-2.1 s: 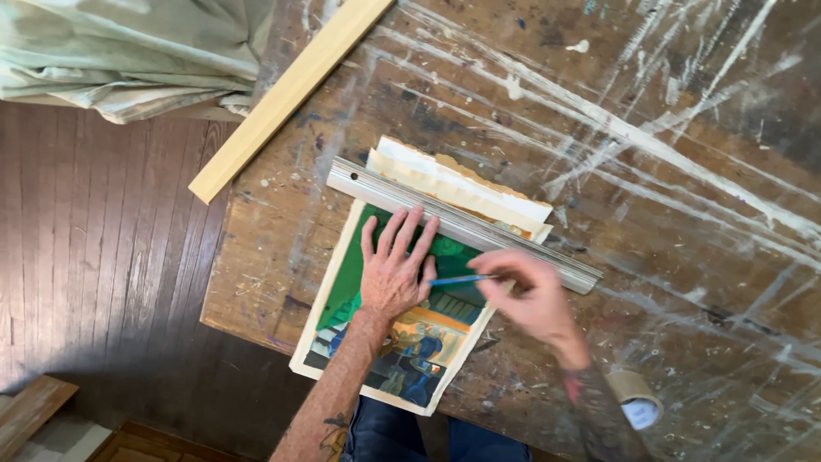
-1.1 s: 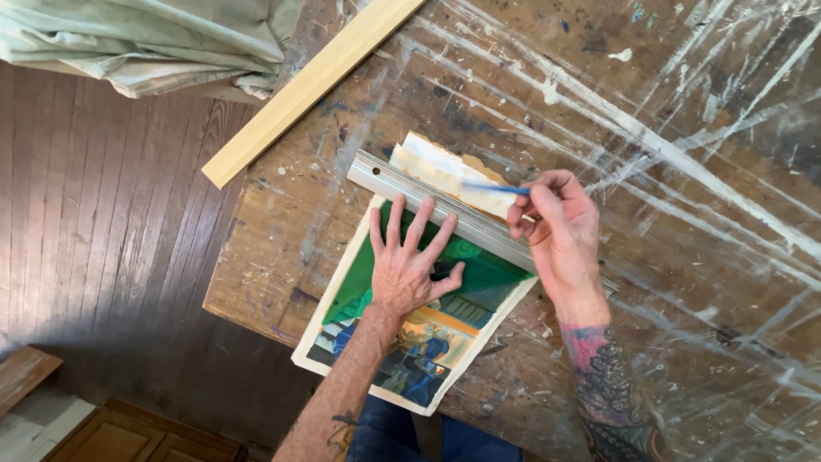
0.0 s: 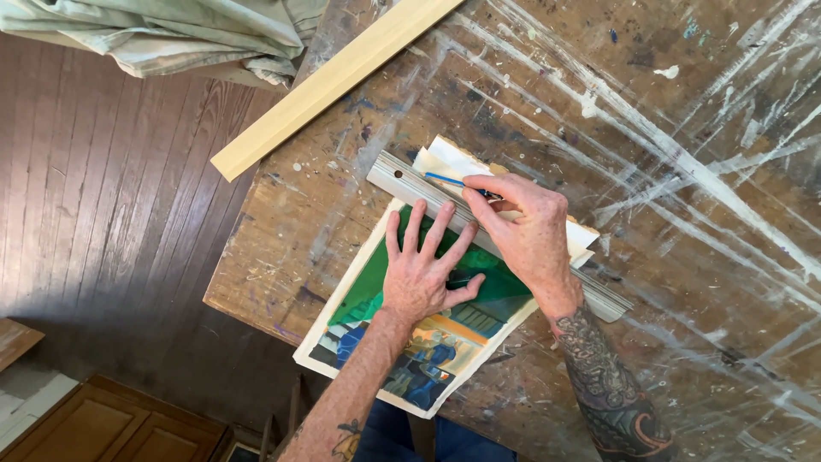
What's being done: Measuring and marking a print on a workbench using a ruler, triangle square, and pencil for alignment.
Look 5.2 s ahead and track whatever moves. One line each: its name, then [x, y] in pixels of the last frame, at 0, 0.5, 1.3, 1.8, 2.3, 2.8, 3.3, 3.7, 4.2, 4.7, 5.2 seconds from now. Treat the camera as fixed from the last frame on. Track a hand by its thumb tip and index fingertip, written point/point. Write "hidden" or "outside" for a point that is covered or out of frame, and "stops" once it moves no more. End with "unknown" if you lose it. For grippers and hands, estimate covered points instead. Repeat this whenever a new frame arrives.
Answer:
blue pencil: [459, 184] [458, 180] [466, 185] [474, 189] [458, 180] [482, 191] [473, 178] [453, 178] [467, 176] [461, 182] [556, 185]
right hand: [467, 187]/[463, 180] [469, 185]/[460, 181] [476, 193]/[468, 186] [488, 195]/[480, 193] [470, 186]/[463, 184] [495, 197]/[488, 192] [483, 185]/[476, 179] [466, 184]/[457, 182] [477, 184]/[472, 183] [474, 189]/[467, 188] [575, 203]/[564, 187]

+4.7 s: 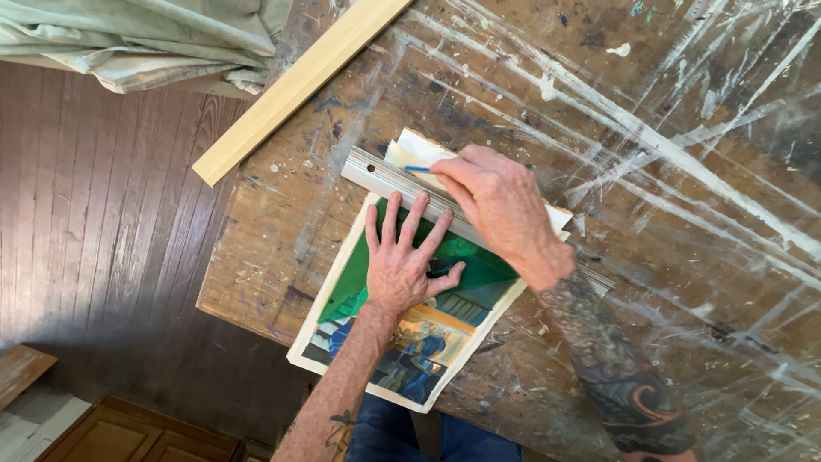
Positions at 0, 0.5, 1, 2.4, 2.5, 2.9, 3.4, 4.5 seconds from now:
blue pencil: [426, 169] [518, 167] [493, 228] [446, 181] [433, 174] [416, 173] [424, 174] [490, 208]
left hand: [464, 260]/[456, 213] [463, 259]/[454, 212] [466, 263]/[453, 215] [473, 280]/[462, 218] stops
right hand: [439, 176]/[433, 176] [537, 182]/[525, 168] [490, 265]/[481, 242] [460, 194]/[450, 183] [450, 187]/[437, 177] [436, 182]/[418, 170] [447, 181]/[428, 175] [519, 219]/[500, 218]

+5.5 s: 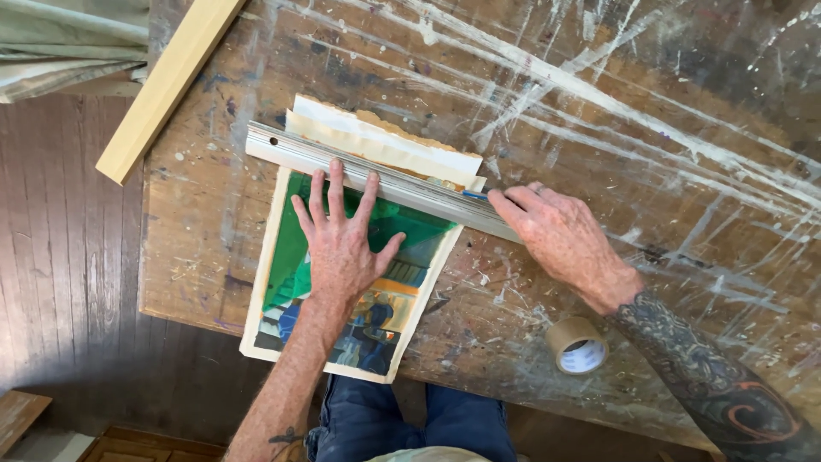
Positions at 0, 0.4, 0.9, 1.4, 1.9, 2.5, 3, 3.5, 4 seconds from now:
blue pencil: [480, 195] [464, 183] [305, 130] [316, 134] [399, 168] [468, 192] [496, 187] [479, 210] [544, 217]
metal ruler: [389, 185] [389, 185] [389, 185] [389, 185] [389, 185] [389, 185] [389, 185] [384, 182] [433, 127]
left hand: [402, 234]/[377, 177] [402, 236]/[375, 178] [403, 239]/[377, 182] [401, 238]/[375, 178] [401, 237]/[376, 177] [398, 234]/[373, 177] [399, 232]/[374, 176] [399, 231]/[362, 172] [317, 232]/[281, 200]
right hand: [519, 212]/[497, 200] [494, 207]/[477, 192] [328, 137]/[315, 137] [350, 144]/[333, 141] [427, 170]/[422, 174] [503, 206]/[490, 199] [515, 200]/[501, 178] [466, 231]/[476, 196] [509, 232]/[532, 201]

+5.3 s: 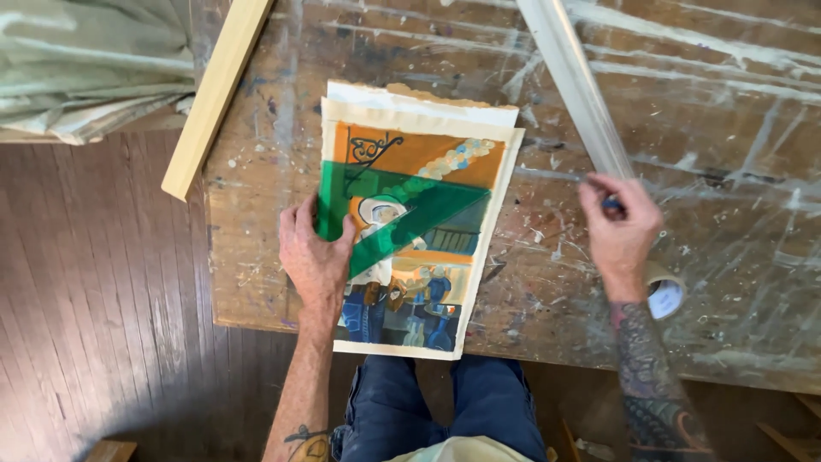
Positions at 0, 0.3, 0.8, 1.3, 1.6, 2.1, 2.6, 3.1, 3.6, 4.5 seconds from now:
blue pencil: [612, 204] [560, 268] [538, 317] [797, 276] outside outside outside [812, 273] [690, 255] [445, 167]
metal ruler: [571, 77] [579, 98] stops
green triangle square: [375, 213] [371, 221] [436, 289] [712, 180] [742, 154] [750, 178] [723, 197] [702, 196] [564, 256] [379, 219]
colorful art print on paper: [413, 228] [413, 228] [413, 228] [404, 221] [396, 220] [398, 229] [401, 222] [404, 213] [386, 184] [431, 215]
left hand: [347, 220]/[315, 196] [334, 228]/[306, 194] [414, 285]/[403, 245] [322, 338]/[303, 335] [351, 349]/[341, 343] [450, 377]/[442, 380] [320, 290]/[272, 262] [341, 342]/[320, 342] [273, 287]/[251, 265] [291, 258]/[284, 231]
right hand: [578, 188]/[589, 179] [529, 241]/[529, 235] [513, 303]/[505, 291] [759, 250]/[762, 241] [780, 228]/[778, 222] [794, 250]/[795, 242] [786, 258]/[787, 250] [768, 248]/[767, 241] [650, 250]/[641, 238] [424, 177]/[415, 178]

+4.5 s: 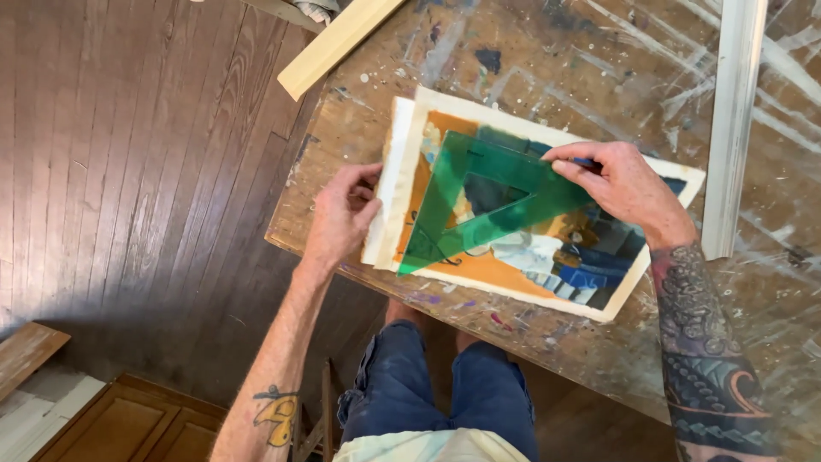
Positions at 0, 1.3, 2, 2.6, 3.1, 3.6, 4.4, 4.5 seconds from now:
blue pencil: [584, 163] [597, 251] [581, 260] stops
green triangle square: [481, 193] [491, 205] [479, 218] stops
colorful art print on paper: [520, 205] [528, 224] stops
left hand: [378, 202]/[379, 172] [428, 223]/[435, 192] [416, 222]/[433, 205] [425, 227]/[434, 200] [423, 229]/[434, 201] [421, 229]/[433, 201] [412, 219]/[432, 198] [413, 219]/[432, 198]
right hand: [559, 166]/[542, 163] [564, 226]/[606, 199] [548, 240]/[579, 216] stops

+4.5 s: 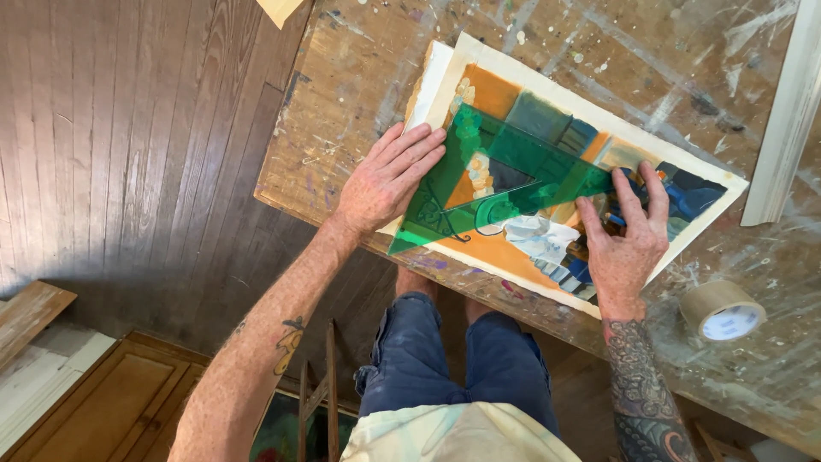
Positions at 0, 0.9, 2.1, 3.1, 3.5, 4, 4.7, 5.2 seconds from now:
blue pencil: [614, 219] [614, 221] [612, 221] [613, 217] [628, 224] hidden hidden [763, 206]
metal ruler: [794, 103] [794, 103] [794, 103] [794, 103] [794, 103] [794, 103] outside [620, 130]
left hand: [424, 174]/[446, 149] [423, 175]/[445, 149] [432, 175]/[446, 151] [395, 217]/[443, 151] [391, 207]/[440, 155] [394, 213]/[437, 156] [408, 209]/[433, 161] [450, 198]/[447, 143]
right hand: [579, 199]/[614, 171] [578, 199]/[613, 173] [576, 197]/[609, 171] [582, 197]/[610, 172] [586, 205]/[630, 176] [752, 215]/[805, 194] outside [729, 213]/[729, 185]

